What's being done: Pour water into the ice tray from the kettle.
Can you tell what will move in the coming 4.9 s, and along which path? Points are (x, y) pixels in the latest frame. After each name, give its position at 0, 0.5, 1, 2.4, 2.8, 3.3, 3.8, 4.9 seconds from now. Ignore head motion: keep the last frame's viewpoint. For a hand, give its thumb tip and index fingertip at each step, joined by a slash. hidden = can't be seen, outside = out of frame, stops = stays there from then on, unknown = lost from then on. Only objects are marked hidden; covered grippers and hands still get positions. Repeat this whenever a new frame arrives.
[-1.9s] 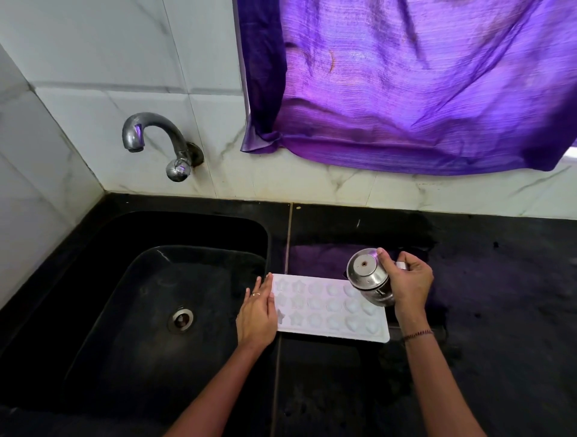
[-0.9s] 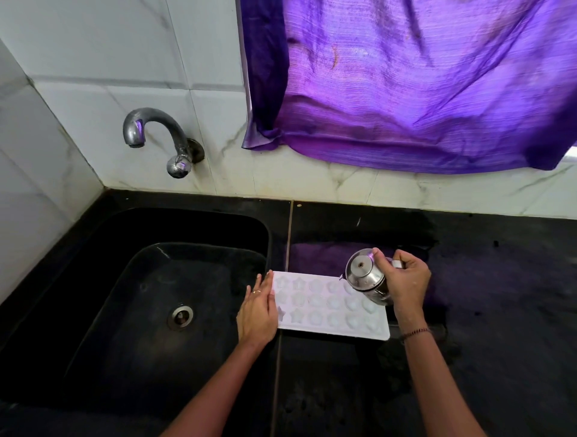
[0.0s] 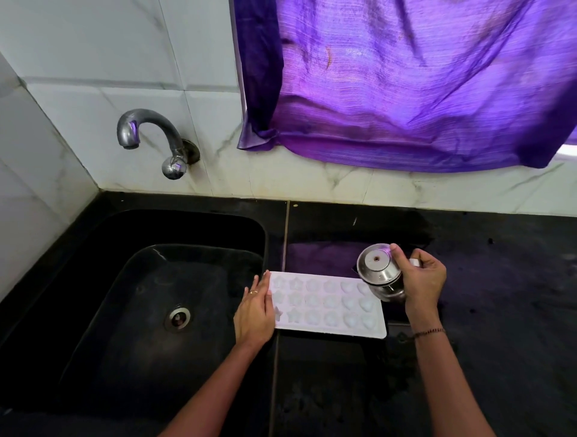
small steel kettle: (383, 272) (387, 276) (385, 277) (404, 283) (401, 283) (405, 287) (403, 295) (401, 296)
right hand: (391, 247)/(410, 269) (394, 251)/(413, 274) (391, 252)/(409, 276) (411, 259)/(430, 284) (406, 259)/(429, 283) (414, 264)/(437, 288) (411, 272)/(432, 295) (405, 272)/(427, 296)

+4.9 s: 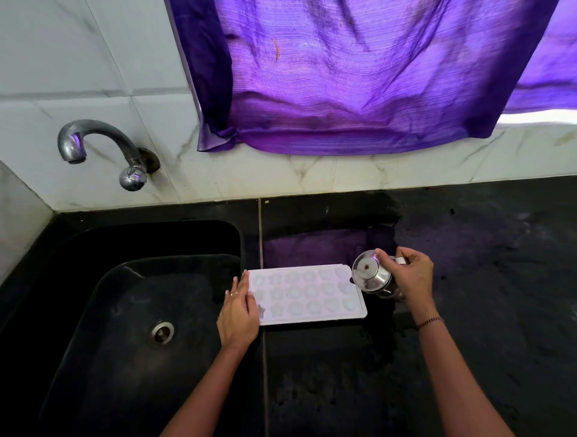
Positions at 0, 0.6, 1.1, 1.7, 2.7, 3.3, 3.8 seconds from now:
small steel kettle: (375, 275) (366, 270) (362, 270) (360, 271) (343, 269) (345, 264) (338, 254)
right hand: (376, 251)/(399, 270) (370, 246)/(392, 265) (362, 247)/(385, 265) (359, 248)/(381, 267) (341, 245)/(365, 264) (346, 240)/(370, 259) (335, 230)/(363, 246)

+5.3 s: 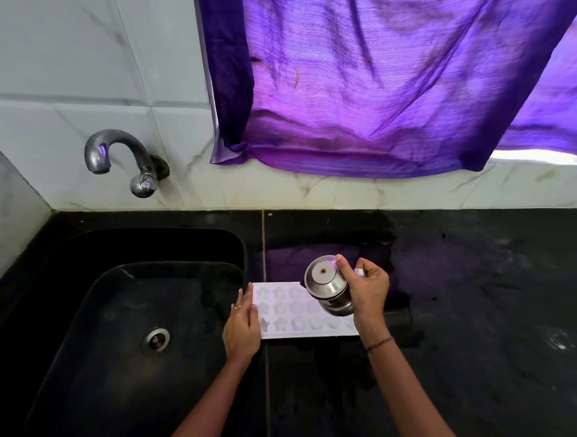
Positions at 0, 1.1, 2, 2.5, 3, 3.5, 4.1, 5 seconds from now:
small steel kettle: (329, 284) (315, 290) (298, 289) (294, 286) (300, 296) (294, 307) (295, 307) (307, 314)
right hand: (337, 257)/(357, 280) (320, 265)/(338, 291) (304, 267)/(323, 292) (296, 263)/(313, 285) (309, 270)/(330, 298) (298, 286)/(318, 311) (298, 286)/(314, 304) (312, 294)/(332, 321)

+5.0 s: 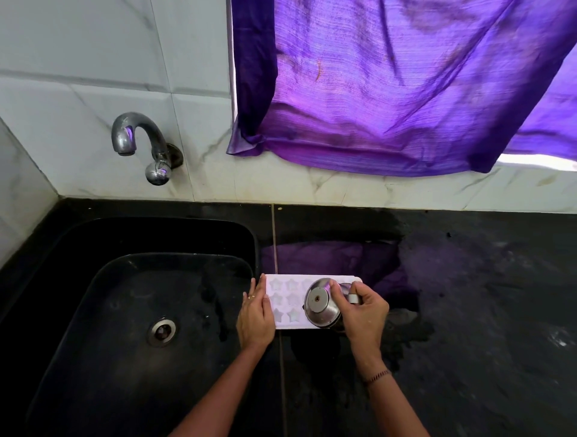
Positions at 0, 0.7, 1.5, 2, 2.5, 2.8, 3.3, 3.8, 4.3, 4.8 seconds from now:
small steel kettle: (326, 304) (329, 302) (342, 308) (345, 308) (346, 308) (351, 308) (361, 310) (363, 308) (366, 308) (375, 307)
right hand: (331, 284)/(351, 310) (331, 283)/(351, 306) (347, 289)/(367, 315) (348, 290)/(364, 312) (348, 290)/(365, 314) (359, 287)/(380, 315) (370, 288)/(388, 317) (367, 291)/(382, 317) (371, 291)/(389, 318) (391, 285)/(408, 316)

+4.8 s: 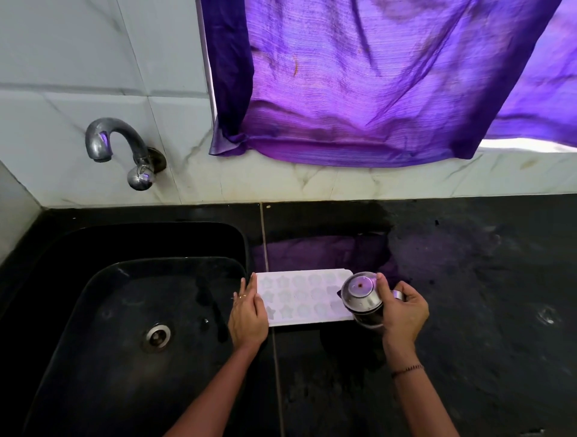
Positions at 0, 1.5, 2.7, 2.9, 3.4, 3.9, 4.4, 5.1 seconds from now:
small steel kettle: (364, 298) (373, 299) (391, 301) (391, 301) (390, 300) (355, 297) (302, 266) (295, 237)
left hand: (255, 296)/(254, 275) (255, 296)/(253, 274) (255, 297)/(253, 274) (255, 297)/(253, 274) (255, 296)/(252, 274) (268, 282)/(252, 263) (282, 249)/(290, 251) (281, 224)/(286, 217)
right hand: (379, 276)/(396, 305) (377, 284)/(395, 308) (394, 287)/(416, 312) (394, 288)/(414, 311) (396, 285)/(414, 311) (371, 274)/(387, 299) (322, 251)/(320, 259) (309, 225)/(303, 218)

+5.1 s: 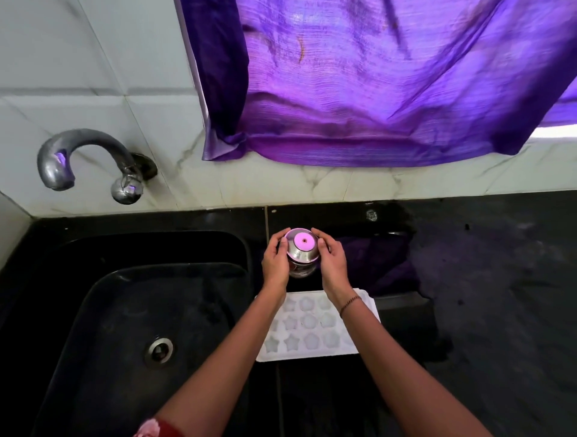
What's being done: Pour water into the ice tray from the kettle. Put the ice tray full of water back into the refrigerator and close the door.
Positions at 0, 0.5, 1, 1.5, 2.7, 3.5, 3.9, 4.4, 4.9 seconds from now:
white ice tray: (317, 324) (317, 324) (317, 324) (317, 324) (319, 339) (320, 348) (306, 344) (256, 380) outside
left hand: (286, 239)/(292, 231) (280, 238)/(287, 231) (279, 238)/(280, 227) (256, 258)/(261, 250) (256, 344)/(255, 331) (258, 365)/(255, 349) (239, 374)/(235, 357) outside/(175, 426) outside
right hand: (319, 239)/(312, 230) (320, 236)/(310, 228) (321, 236)/(321, 229) (358, 250)/(358, 245) (379, 336)/(379, 327) (384, 346)/(378, 336) (366, 330)/(362, 321) (318, 341)/(311, 331) (270, 394)/(264, 378)

